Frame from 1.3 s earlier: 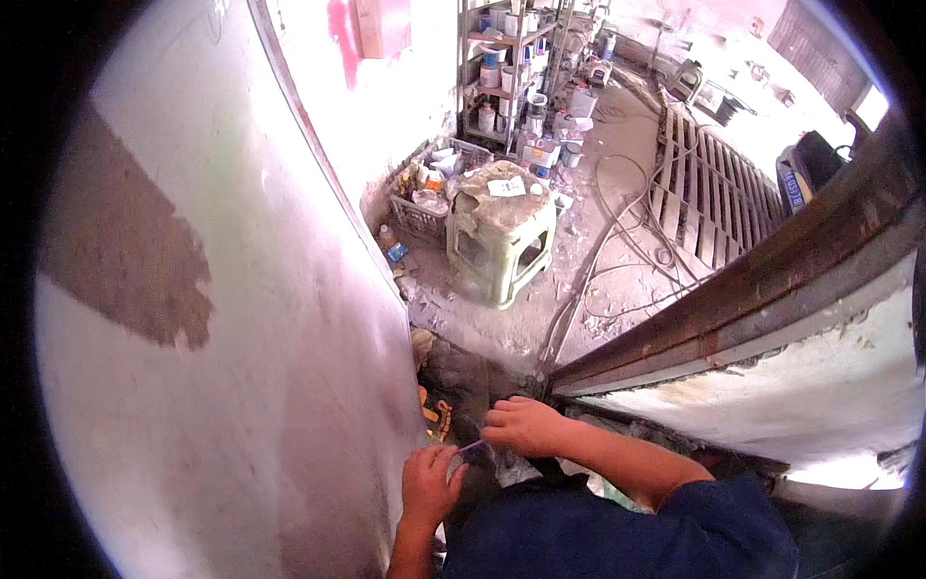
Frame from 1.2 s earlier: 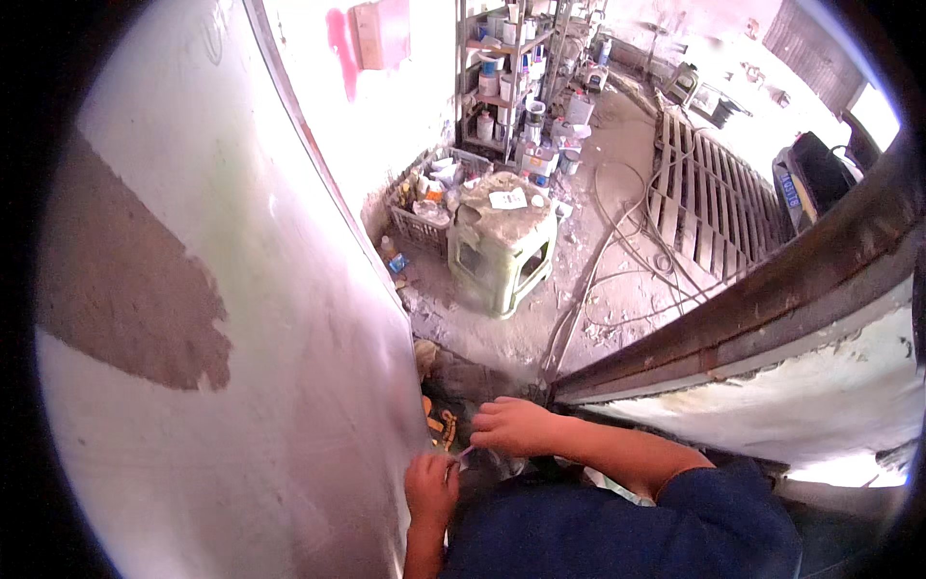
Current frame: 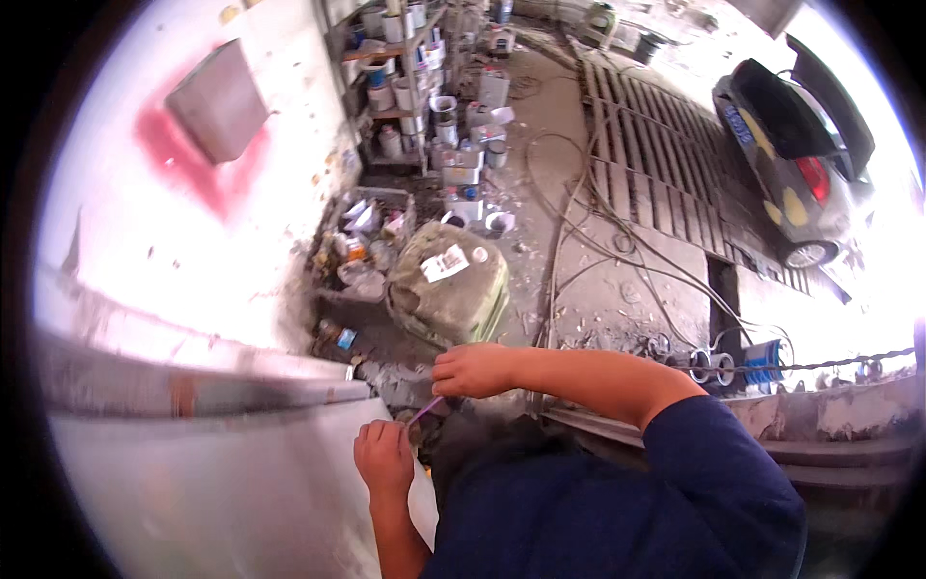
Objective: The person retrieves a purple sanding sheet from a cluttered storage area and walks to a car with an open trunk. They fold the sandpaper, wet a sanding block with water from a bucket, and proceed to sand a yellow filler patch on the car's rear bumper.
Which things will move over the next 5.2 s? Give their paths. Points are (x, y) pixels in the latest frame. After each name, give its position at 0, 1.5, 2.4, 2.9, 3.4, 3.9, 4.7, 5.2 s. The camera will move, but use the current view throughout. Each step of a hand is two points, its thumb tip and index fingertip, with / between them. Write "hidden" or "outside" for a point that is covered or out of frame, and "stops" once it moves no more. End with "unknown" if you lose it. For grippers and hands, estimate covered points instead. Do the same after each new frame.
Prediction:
purple sanding sheet: (424, 411) (643, 156) (729, 155) (743, 129) (757, 143) (790, 175) (804, 168) (806, 169)
left hand: (403, 429)/(399, 430) (612, 142)/(610, 138) (717, 122)/(715, 122) (742, 124)/(740, 123) (758, 140)/(758, 138) (791, 173)/(791, 171) (801, 152)/(801, 150) (805, 153)/(803, 153)
right hand: (456, 392)/(448, 387) (675, 177)/(675, 174) (748, 197)/(749, 194) (744, 134)/(745, 133) (760, 144)/(762, 144) (792, 180)/(794, 185) (807, 189)/(812, 196) (813, 194)/(817, 199)

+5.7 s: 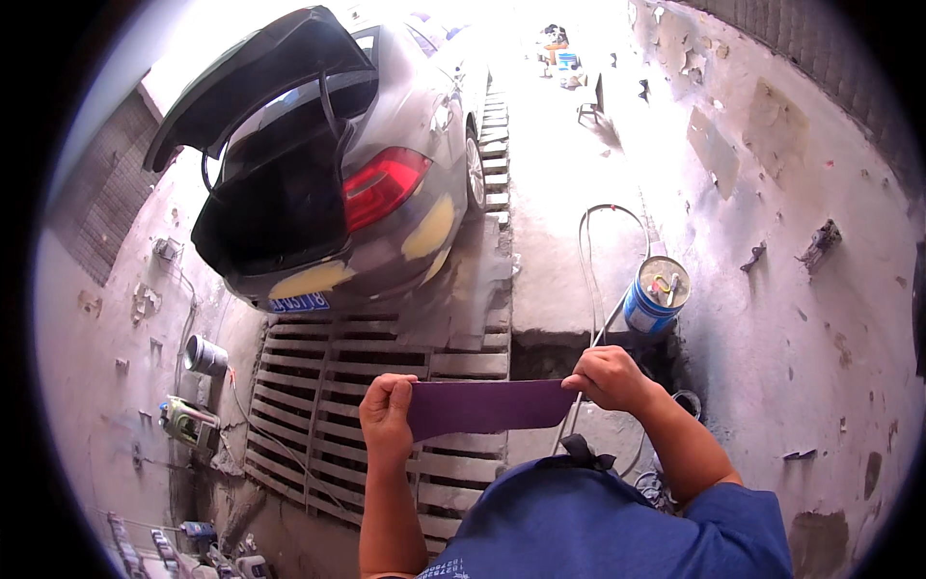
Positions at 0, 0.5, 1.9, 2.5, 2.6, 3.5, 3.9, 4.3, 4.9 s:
purple sanding sheet: (489, 407) (477, 404) (460, 377) (482, 400) (478, 407) (477, 392) (492, 407) (495, 414) (494, 438)
left hand: (402, 381)/(410, 381) (389, 384)/(393, 381) (392, 380)/(396, 376) (418, 382)/(425, 363) (424, 383)/(430, 363) (449, 376)/(448, 369) (484, 385)/(482, 380) (484, 385)/(482, 383) (488, 389)/(483, 388)
right hand: (564, 387)/(584, 381) (551, 358)/(562, 357) (502, 416)/(479, 403) (514, 383)/(511, 379) (516, 384)/(516, 377) (540, 356)/(543, 311) (501, 389)/(494, 371) (500, 388)/(502, 382) (505, 390)/(506, 386)

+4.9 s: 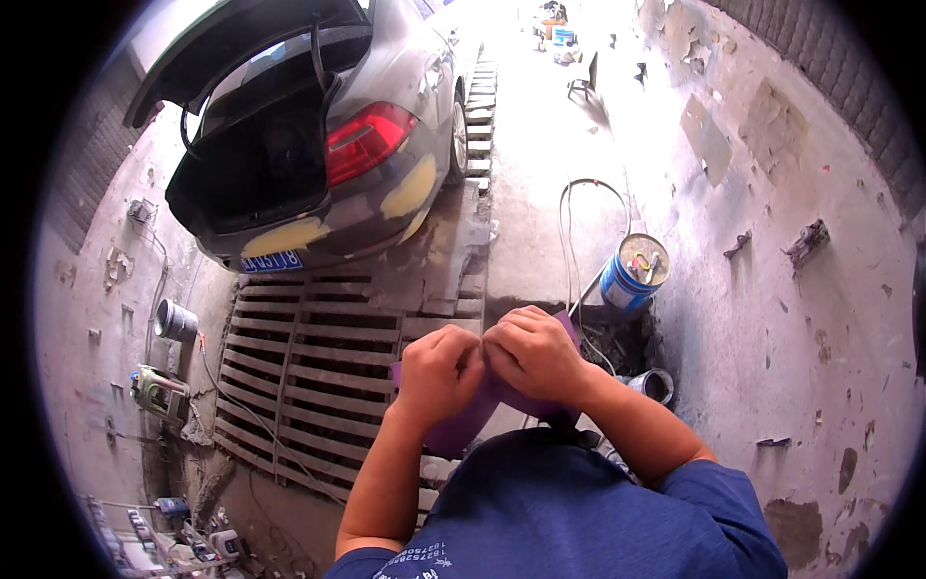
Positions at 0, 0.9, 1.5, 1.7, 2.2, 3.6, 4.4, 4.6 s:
purple sanding sheet: (480, 401) (472, 407) (413, 390) (401, 387) (358, 358) (413, 357) (278, 365) (316, 338)
purple sanding sheet piece: hidden hidden (514, 360) (521, 374) (454, 350) (495, 319) (659, 275) (651, 302)
left hand: (474, 349)/(470, 347) (439, 381)/(423, 379) (400, 353)/(395, 358) (382, 339)/(382, 350) (323, 312)/(346, 321) (382, 353)/(391, 349) (251, 370)/(261, 383) (275, 349)/(281, 363)
right hand: (494, 349)/(494, 345) (505, 362)/(522, 348) (511, 359)/(506, 317) (543, 387)/(535, 360) (498, 396)/(482, 350) (528, 293)/(520, 289) (702, 269)/(697, 270) (688, 295)/(684, 299)

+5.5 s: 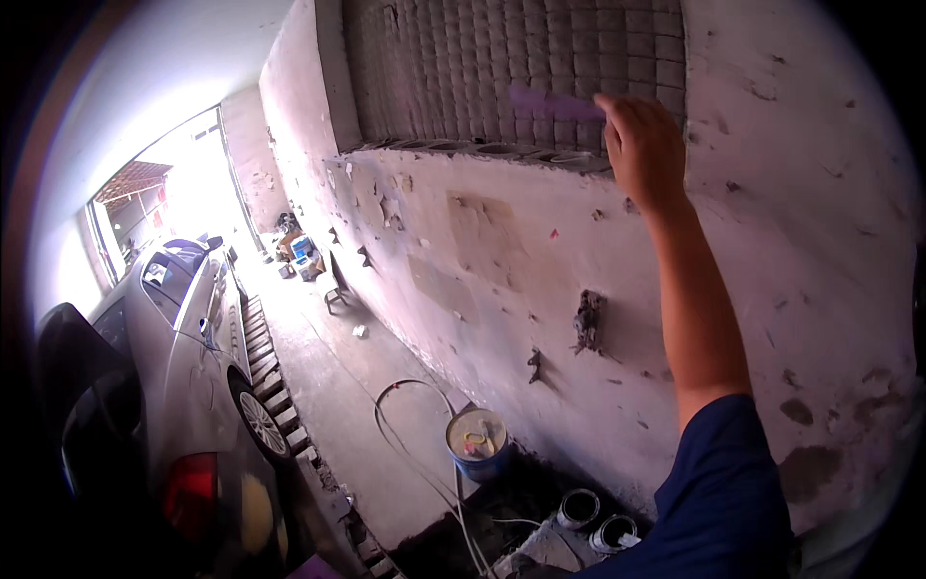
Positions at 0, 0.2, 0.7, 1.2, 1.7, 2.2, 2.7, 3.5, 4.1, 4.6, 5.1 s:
purple sanding sheet: (314, 570) (322, 555) (323, 552) (374, 520) (359, 553) (376, 566) (356, 573) (309, 570) (290, 570) (297, 561) (301, 571)
purple sanding sheet piece: (557, 106) (536, 88) (503, 146) (498, 160) (491, 180) stops
left hand: outside outside outside (353, 533)/(347, 525) outside/(370, 577) outside outside outside/(326, 564) outside/(296, 553) outside/(304, 562) outside/(306, 560)
right hand: (611, 121)/(601, 102) (565, 97)/(552, 83) (504, 172)/(503, 154) (402, 486)/(389, 478) (366, 517)/(359, 516) (358, 513)/(341, 525) (377, 548)/(370, 547) outside/(303, 554) (305, 577)/(291, 559) (293, 548)/(279, 532) outside/(281, 560)

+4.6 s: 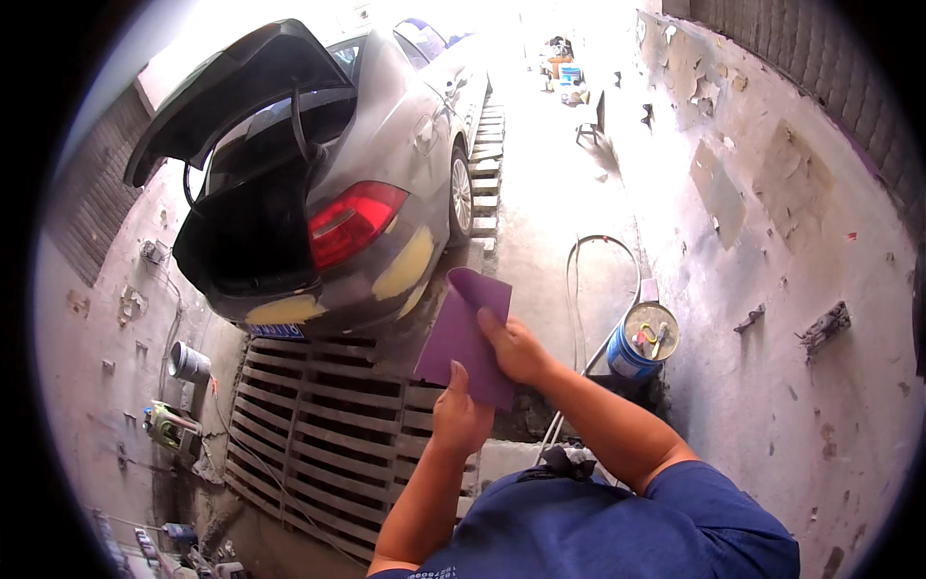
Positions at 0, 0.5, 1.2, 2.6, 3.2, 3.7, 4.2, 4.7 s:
purple sanding sheet: (467, 336) (462, 348) (448, 364) (438, 351) (450, 345) (432, 338) (456, 353) (452, 336)
left hand: (448, 363)/(473, 341) (478, 373)/(474, 340) (462, 385)/(462, 356) (401, 363)/(442, 332) (413, 352)/(425, 307) (404, 348)/(421, 306) (448, 360)/(439, 313) (474, 364)/(452, 332)
right hand: (476, 321)/(468, 297) (474, 368)/(454, 326) (481, 363)/(458, 330) (454, 385)/(430, 353) (446, 362)/(429, 319) (446, 372)/(423, 332) (473, 337)/(461, 303) (475, 341)/(464, 314)

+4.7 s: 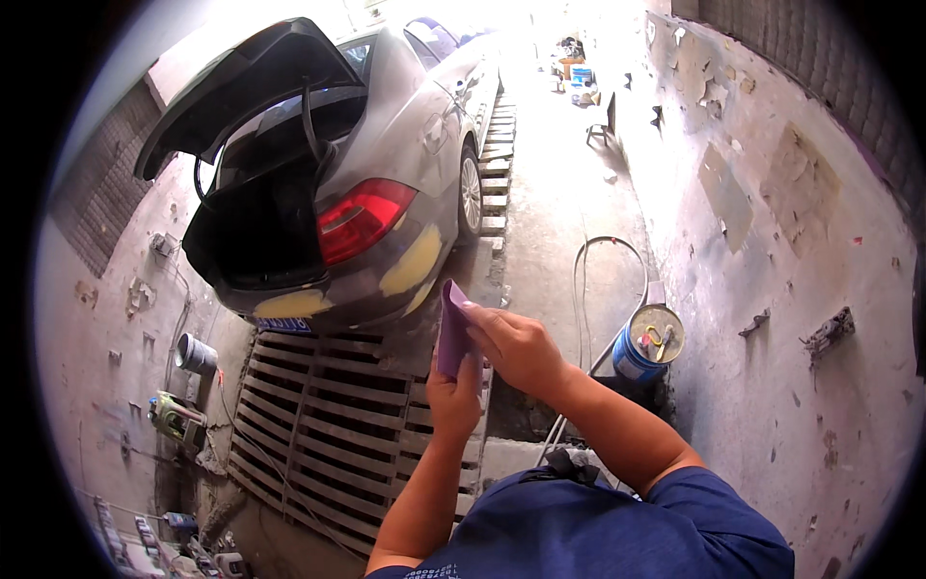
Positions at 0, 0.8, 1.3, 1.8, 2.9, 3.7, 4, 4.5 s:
purple sanding sheet: (454, 330) (483, 332) (470, 345) (478, 369) (481, 370) stops
left hand: (475, 359)/(455, 326) (472, 362)/(455, 320) (447, 366)/(446, 333) (438, 355)/(458, 342) (454, 360)/(466, 355) stops
right hand: (476, 335)/(465, 308) (472, 371)/(452, 333) (508, 318)/(496, 279) (491, 350)/(478, 335) (491, 368)/(491, 344) (509, 341)/(502, 349) (510, 333)/(503, 339) (508, 353)/(507, 356)

